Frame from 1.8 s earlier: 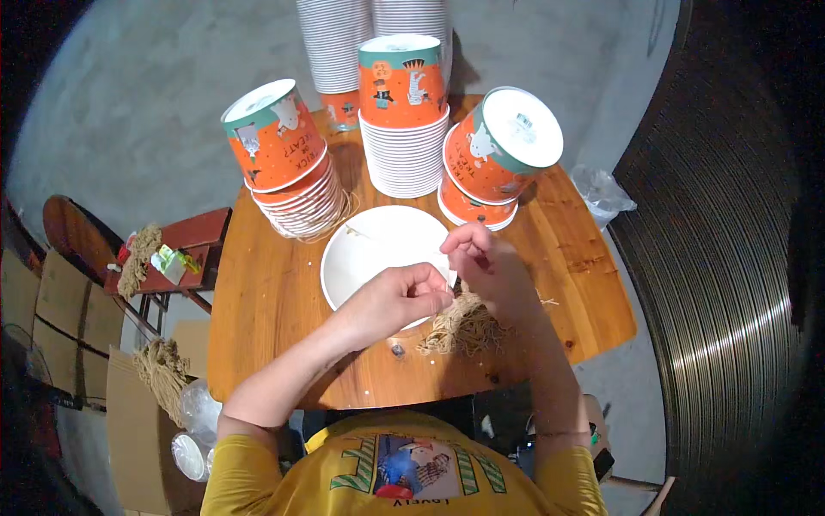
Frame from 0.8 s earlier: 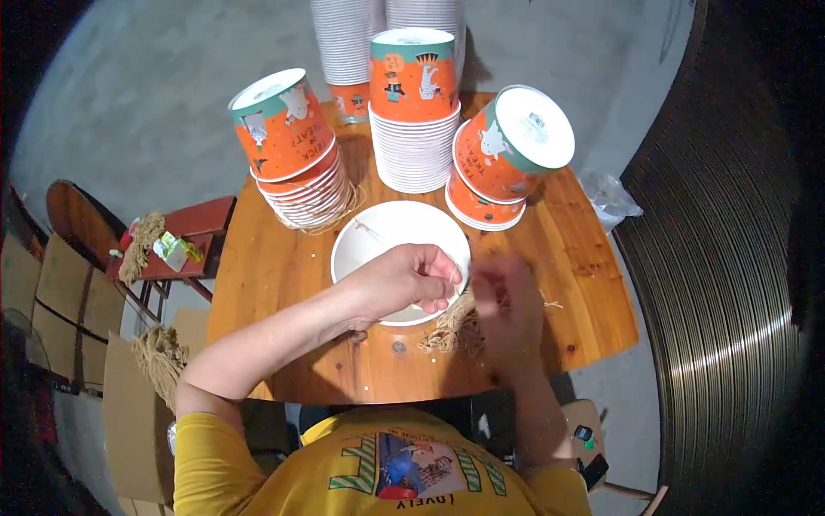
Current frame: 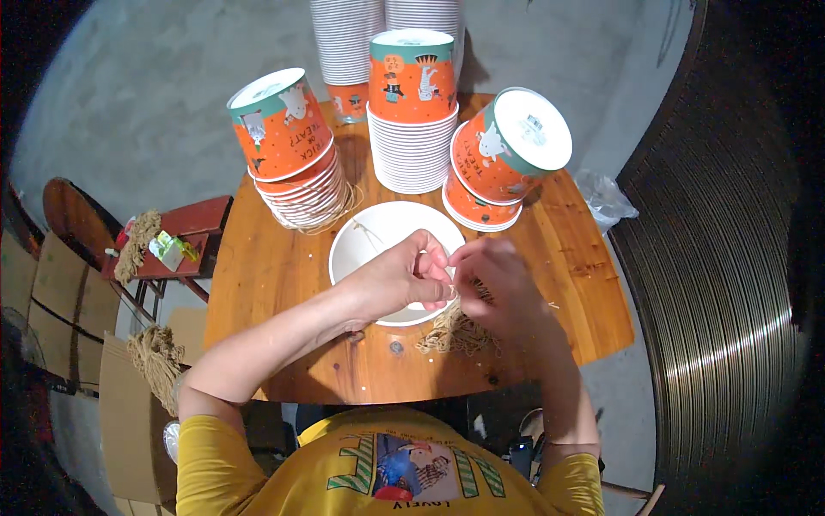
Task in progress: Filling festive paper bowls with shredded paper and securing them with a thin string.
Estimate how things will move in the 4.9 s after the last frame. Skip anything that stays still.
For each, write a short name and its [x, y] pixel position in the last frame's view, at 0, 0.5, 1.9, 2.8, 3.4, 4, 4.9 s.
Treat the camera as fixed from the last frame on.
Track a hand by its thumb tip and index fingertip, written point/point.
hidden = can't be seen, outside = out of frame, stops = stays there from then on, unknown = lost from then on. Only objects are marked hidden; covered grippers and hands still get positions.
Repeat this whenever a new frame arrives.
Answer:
thin twine string: [450, 280] [451, 285] [429, 293] [427, 297] [430, 294] [429, 297] [427, 285]
left hand: [451, 292]/[443, 266] [447, 294]/[442, 267] [414, 297]/[416, 275] [414, 310]/[415, 293] [417, 309]/[411, 299] [410, 304]/[405, 294] [424, 296]/[422, 280]
right hand: [462, 288]/[457, 265] [460, 294]/[460, 280] [437, 300]/[446, 290] [433, 303]/[442, 295] [439, 301]/[448, 296] [434, 303]/[442, 299] [437, 298]/[442, 287]

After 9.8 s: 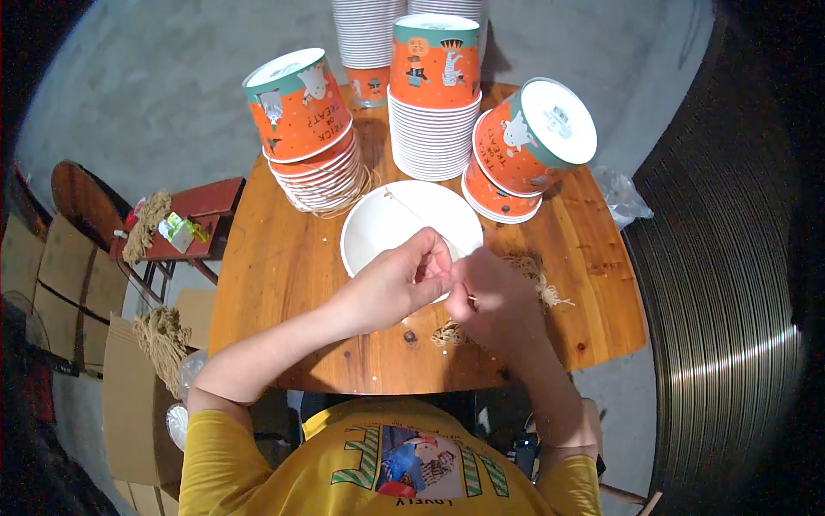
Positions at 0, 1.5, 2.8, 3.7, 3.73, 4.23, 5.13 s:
thin twine string: [452, 266] [452, 278] [452, 281] [454, 281] [455, 281] [459, 249] [455, 249]
left hand: [448, 282]/[443, 273] [442, 290]/[446, 272] [431, 275]/[433, 258] [430, 282]/[436, 273] [431, 282]/[437, 272] [430, 277]/[434, 264] [442, 290]/[433, 285]

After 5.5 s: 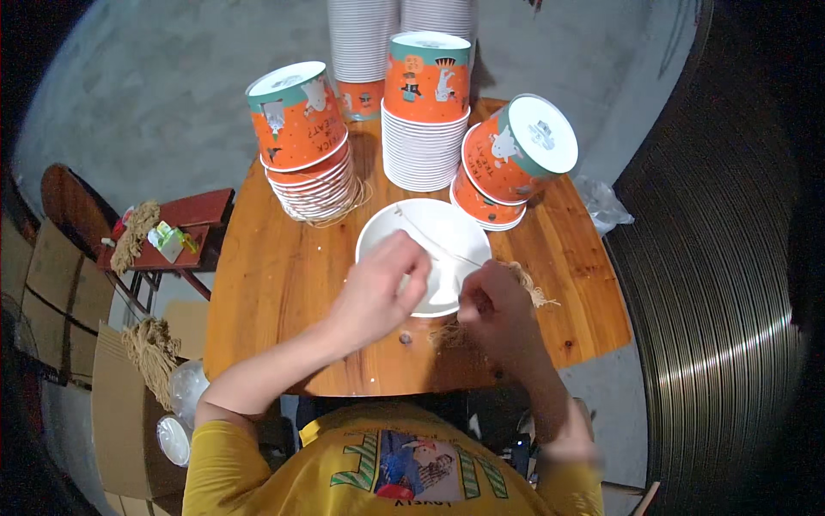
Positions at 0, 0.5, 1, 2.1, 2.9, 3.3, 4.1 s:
thin twine string: [449, 253] [409, 233] [426, 243] [451, 254] [449, 276] [442, 267] [442, 262]
left hand: [423, 276]/[418, 270] [443, 306]/[440, 294] [459, 302]/[459, 293] [452, 299]/[449, 296] [437, 314]/[422, 314] [435, 304]/[422, 309] [424, 328]/[424, 316]
right hand: [466, 301]/[471, 293] [459, 292]/[463, 287] [481, 272]/[477, 268] [472, 299]/[478, 297] [459, 265]/[451, 260] [454, 251]/[446, 251] [452, 233]/[449, 234]

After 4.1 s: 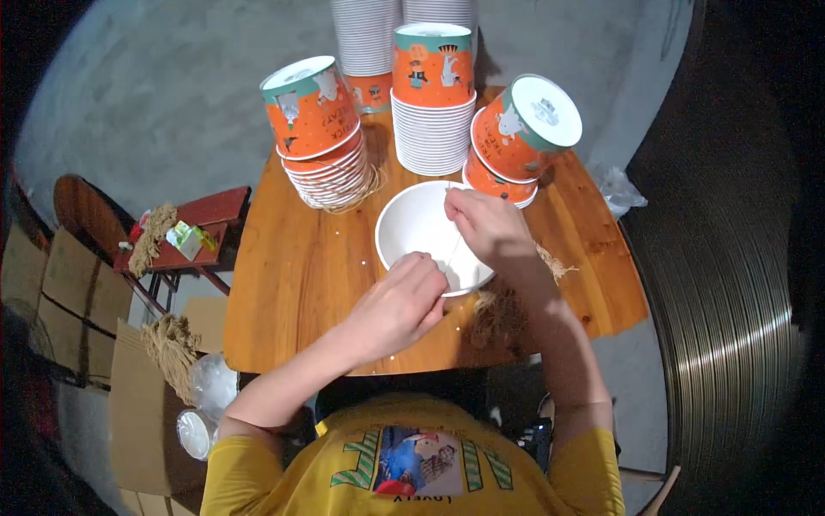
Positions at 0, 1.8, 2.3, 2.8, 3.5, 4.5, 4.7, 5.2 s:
orange Halloween paper bucket: [436, 240] [309, 108] stops
orange Halloween paper bucket: [525, 128] [525, 128] [530, 110] [449, 197] [385, 234] stops
thin twine string: hidden hidden hidden hidden [570, 253] [418, 325] [415, 317] [463, 268]
left hand: [439, 303]/[439, 291] [132, 405]/[130, 396] [361, 386]/[363, 368] [411, 246]/[408, 215] [383, 282]/[397, 263] [383, 335]/[385, 328] [395, 324]/[400, 308] [436, 268]/[435, 241]
right hand: [462, 211]/[460, 212] [440, 154]/[455, 126] [546, 112]/[553, 94] [510, 239]/[515, 231] [596, 218]/[590, 223] [458, 325]/[463, 325] [454, 297]/[455, 284] [477, 273]/[475, 271]

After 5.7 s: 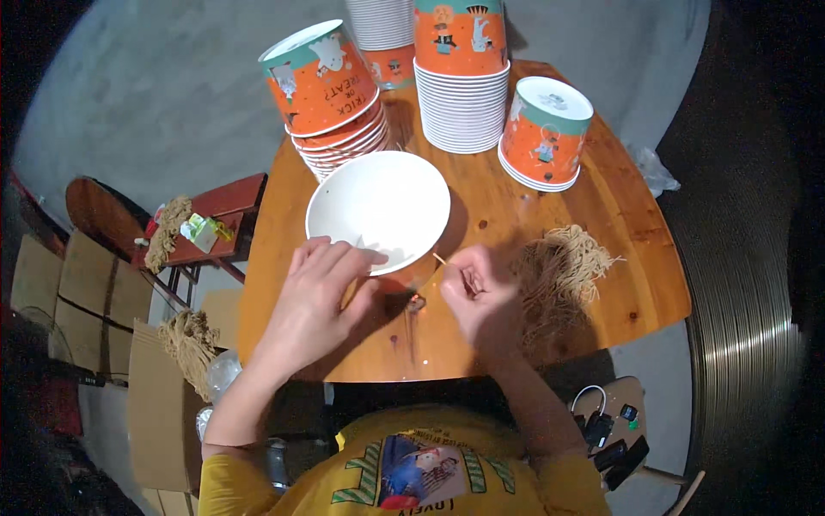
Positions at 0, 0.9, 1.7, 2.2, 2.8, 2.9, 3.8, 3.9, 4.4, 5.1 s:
orange Halloween paper bucket: [379, 219] [377, 216] [377, 216] [382, 217] [384, 216] [385, 216] [389, 215] [387, 213] [396, 214] [396, 215]
thin twine string: [441, 261] [440, 245] [426, 249] [439, 245] [460, 226] [461, 228] [458, 231] [455, 231] [470, 218] [472, 231]
left hand: [367, 290]/[376, 260] [398, 273]/[399, 256] [418, 231]/[416, 231] [445, 233]/[446, 230] [459, 238]/[456, 245] [459, 238]/[457, 245] [455, 216]/[458, 222] [457, 215]/[459, 219] [468, 236]/[464, 237] [465, 232]/[468, 231]
right hand: [445, 271]/[451, 279] [439, 256]/[449, 255] [439, 260]/[442, 261] [447, 238]/[454, 250] [462, 206]/[467, 211] [465, 205]/[468, 211] [474, 229]/[473, 214] [469, 232]/[468, 219] [475, 205]/[474, 200] [484, 240]/[488, 234]

